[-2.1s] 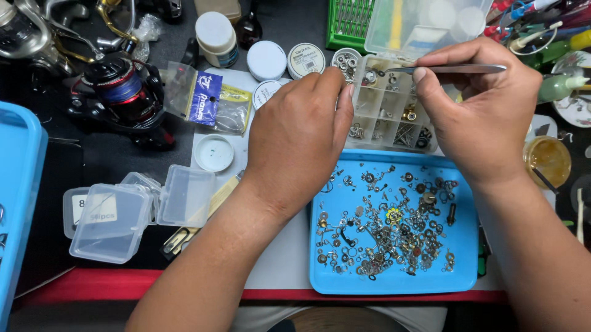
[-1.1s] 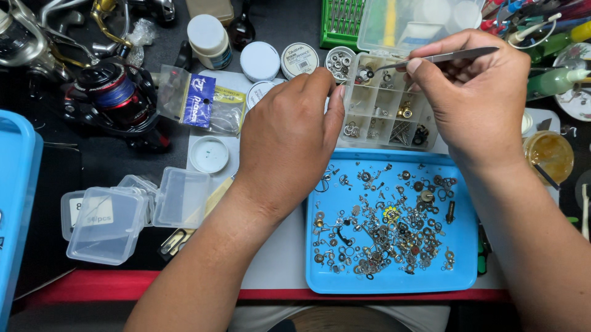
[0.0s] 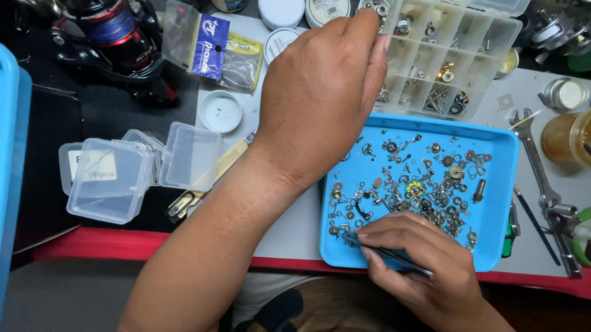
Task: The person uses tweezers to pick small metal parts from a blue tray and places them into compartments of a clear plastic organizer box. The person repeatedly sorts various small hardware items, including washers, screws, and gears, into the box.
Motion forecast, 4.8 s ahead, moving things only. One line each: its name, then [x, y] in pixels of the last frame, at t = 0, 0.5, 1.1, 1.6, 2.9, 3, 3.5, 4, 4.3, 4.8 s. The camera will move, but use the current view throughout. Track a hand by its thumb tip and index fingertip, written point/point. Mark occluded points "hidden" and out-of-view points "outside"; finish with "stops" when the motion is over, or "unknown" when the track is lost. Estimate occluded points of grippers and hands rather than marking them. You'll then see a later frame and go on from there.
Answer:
metal tweezers: [390, 253] [409, 244] [516, 117] [474, 90] [409, 275] [402, 277] [398, 269] [376, 304] [346, 290] [383, 284]
small metal washer: hidden [356, 234] [429, 110] [411, 77] hidden hidden hidden hidden hidden hidden
left hand: [385, 43]/[361, 55] [383, 40]/[363, 46] [381, 40]/[362, 47] [387, 36]/[366, 50] [453, 56]/[433, 70] [456, 55]/[434, 73] [434, 51]/[418, 61] [429, 43]/[415, 59] [426, 46]/[411, 59] [420, 46]/[407, 58]
right hand: [361, 252]/[362, 240] [372, 245]/[374, 240] [475, 118]/[484, 110] [443, 89]/[445, 81] [379, 269]/[381, 259] [373, 266]/[375, 254] [367, 257]/[368, 254] [365, 284]/[358, 266] [332, 276]/[343, 265] [350, 275]/[357, 272]

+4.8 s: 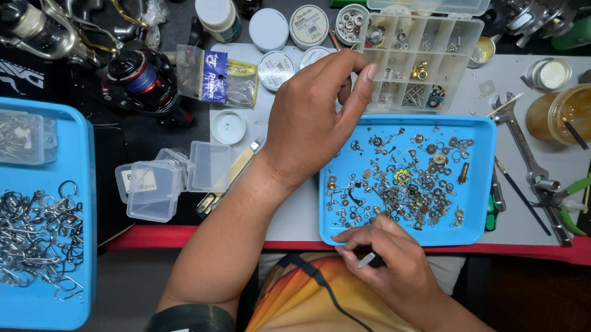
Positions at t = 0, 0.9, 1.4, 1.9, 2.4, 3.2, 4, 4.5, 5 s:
metal tweezers: [368, 258] [493, 158] [468, 181] [394, 110] [392, 171] [361, 207] [397, 188] [423, 175] [431, 173]
tiny metal washer: [340, 245] [417, 147] [412, 144] hidden hidden hidden hidden hidden hidden
left hand: [369, 74]/[364, 81] [419, 158]/[413, 152] [409, 143]/[402, 150] [295, 13]/[312, 53] [313, 22]/[328, 60] [320, 26]/[331, 65] [317, 22]/[329, 62] [332, 29]/[342, 67] [336, 31]/[343, 69]
right hand: [342, 252]/[348, 250] [426, 152]/[454, 157] [414, 150]/[423, 136] [373, 110]/[376, 89] [365, 170]/[366, 158] [342, 212]/[346, 202] [435, 72]/[427, 62] [400, 177]/[398, 169] [420, 174]/[401, 171]

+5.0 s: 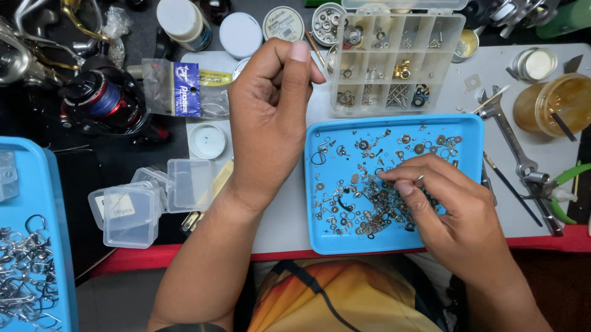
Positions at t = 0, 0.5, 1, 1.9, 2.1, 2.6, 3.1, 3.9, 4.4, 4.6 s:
metal tweezers: [416, 183] [339, 193] [351, 177] [377, 136] [347, 160] [335, 156] [347, 173] [414, 90] [416, 54] [416, 47]
small silver ring washer: hidden hidden hidden hidden hidden hidden hidden [360, 102] [357, 77] [359, 71]
right hand: [404, 184]/[385, 180] [328, 200]/[323, 189] [335, 197]/[336, 190] [354, 142]/[351, 129] [340, 170]/[331, 158] [334, 167]/[328, 156] [344, 185]/[343, 173] [363, 111]/[358, 102] [359, 74]/[358, 68] [361, 66]/[361, 61]

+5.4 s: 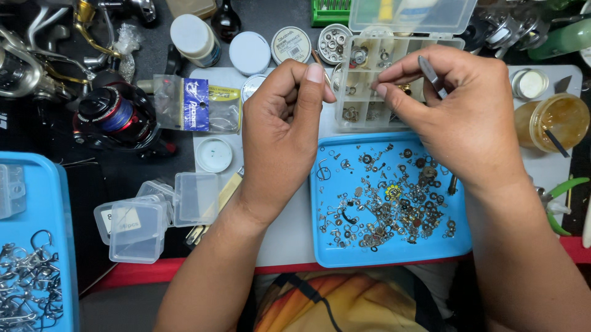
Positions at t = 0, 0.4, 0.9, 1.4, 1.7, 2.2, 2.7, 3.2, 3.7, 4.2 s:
metal tweezers: [434, 79] [450, 90] [423, 183] [367, 235] [394, 232] [417, 222] [423, 242] [371, 246] [382, 246] [440, 182]
small metal washer: hidden hidden hidden hidden hidden hidden hidden hidden [365, 250] [384, 191]
left hand: [316, 71]/[329, 102] [321, 71]/[330, 103] [327, 78]/[335, 108] [335, 83]/[342, 110] stops
right hand: [378, 80]/[379, 76] [392, 83]/[395, 84] [396, 187]/[394, 180] [349, 239]/[345, 209] [382, 225]/[378, 219] [397, 210]/[389, 207] [399, 240]/[395, 236] [363, 255]/[362, 247] [369, 254]/[371, 249] [392, 195]/[404, 195]

